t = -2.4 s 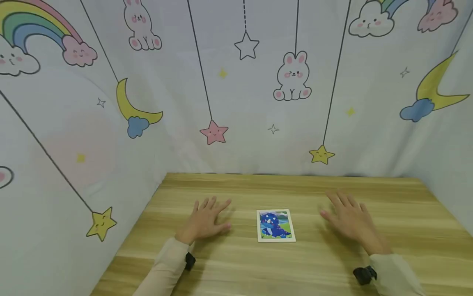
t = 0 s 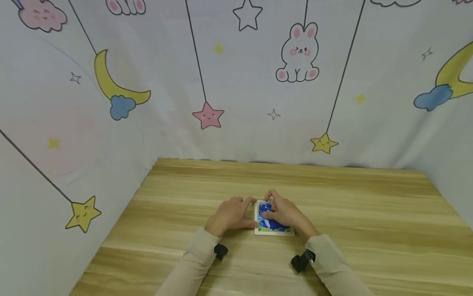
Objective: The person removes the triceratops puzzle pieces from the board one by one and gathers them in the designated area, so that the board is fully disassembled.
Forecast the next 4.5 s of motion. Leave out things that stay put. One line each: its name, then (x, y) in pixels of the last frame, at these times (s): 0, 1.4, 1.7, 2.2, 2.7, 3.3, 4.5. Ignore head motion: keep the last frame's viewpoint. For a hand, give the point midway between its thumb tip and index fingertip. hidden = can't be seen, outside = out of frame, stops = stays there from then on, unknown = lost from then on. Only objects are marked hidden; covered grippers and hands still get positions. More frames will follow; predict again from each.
pink and blue corner puzzle piece: (264, 208) (279, 205) (294, 202) (307, 204) (311, 204) stops
right hand: (260, 205) (275, 198) (289, 198) (303, 200) (308, 201) (295, 199) (265, 207)

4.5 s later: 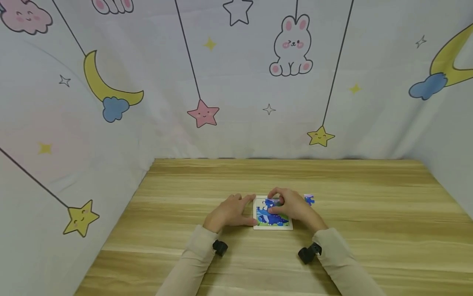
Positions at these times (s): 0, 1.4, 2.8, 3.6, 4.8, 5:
blue and white edge puzzle piece: (271, 203) (270, 202) (270, 202) (296, 193) (326, 198) (327, 198)
right hand: (263, 203) (261, 204) (268, 199) (292, 188) (320, 193) (314, 189)

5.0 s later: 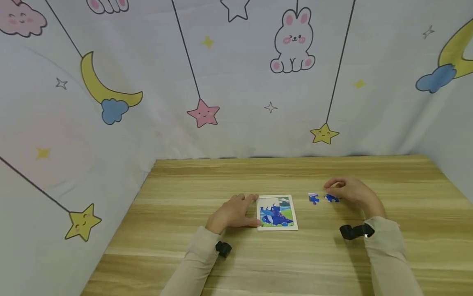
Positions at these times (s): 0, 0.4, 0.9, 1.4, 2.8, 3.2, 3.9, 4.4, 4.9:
gray-green mountain corner puzzle piece: (285, 202) (285, 202) (285, 202) (284, 202) (330, 189) (349, 196) stops
right hand: (318, 188) (301, 188) (282, 199) (278, 202) (324, 185) (342, 190) (330, 186) (285, 191) (261, 211)

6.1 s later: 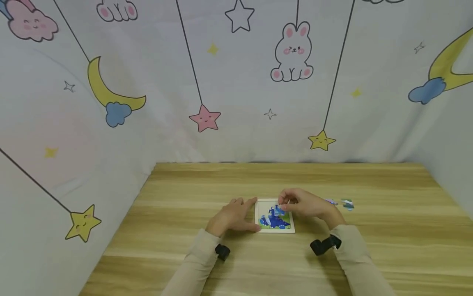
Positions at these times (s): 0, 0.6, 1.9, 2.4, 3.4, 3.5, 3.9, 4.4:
light blue edge puzzle piece: (279, 210) (307, 208) hidden hidden hidden hidden (314, 219) (314, 219)
dark blue center puzzle piece: (274, 214) (274, 214) (274, 214) (274, 214) (276, 213) (277, 213) (288, 208) (317, 208)
right hand: (276, 204) (303, 202) (281, 212) (270, 213) (271, 209) (273, 207) (286, 200) (313, 199)

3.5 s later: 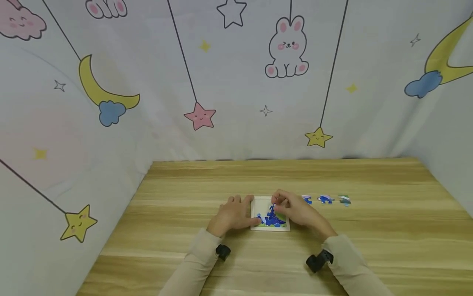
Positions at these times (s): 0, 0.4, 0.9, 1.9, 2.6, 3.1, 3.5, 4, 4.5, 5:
dark blue center puzzle piece: (273, 210) (284, 205) (313, 205) (330, 214) stops
green and light blue edge puzzle piece: (280, 213) (280, 213) (280, 213) (280, 213) (280, 213) (280, 212) (279, 211) (304, 201) (340, 205) (351, 214)
right hand: (269, 205) (282, 197) (309, 196) (321, 198) (283, 206) (271, 213) (273, 211) (299, 197) (334, 202) (345, 208)

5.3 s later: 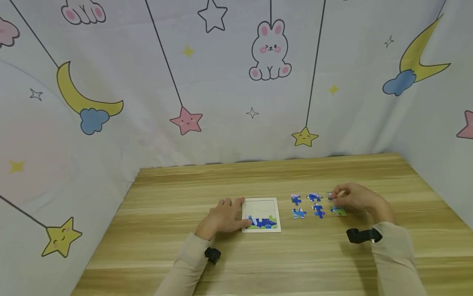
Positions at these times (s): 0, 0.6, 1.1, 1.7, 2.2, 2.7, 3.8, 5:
green and blue corner puzzle piece: (253, 223) (253, 223) (253, 223) (252, 223) (253, 222) (257, 218) (300, 231) hidden
right hand: (326, 201) (281, 197) (250, 217) (248, 222) (248, 221) (254, 211) (286, 219) (264, 217)

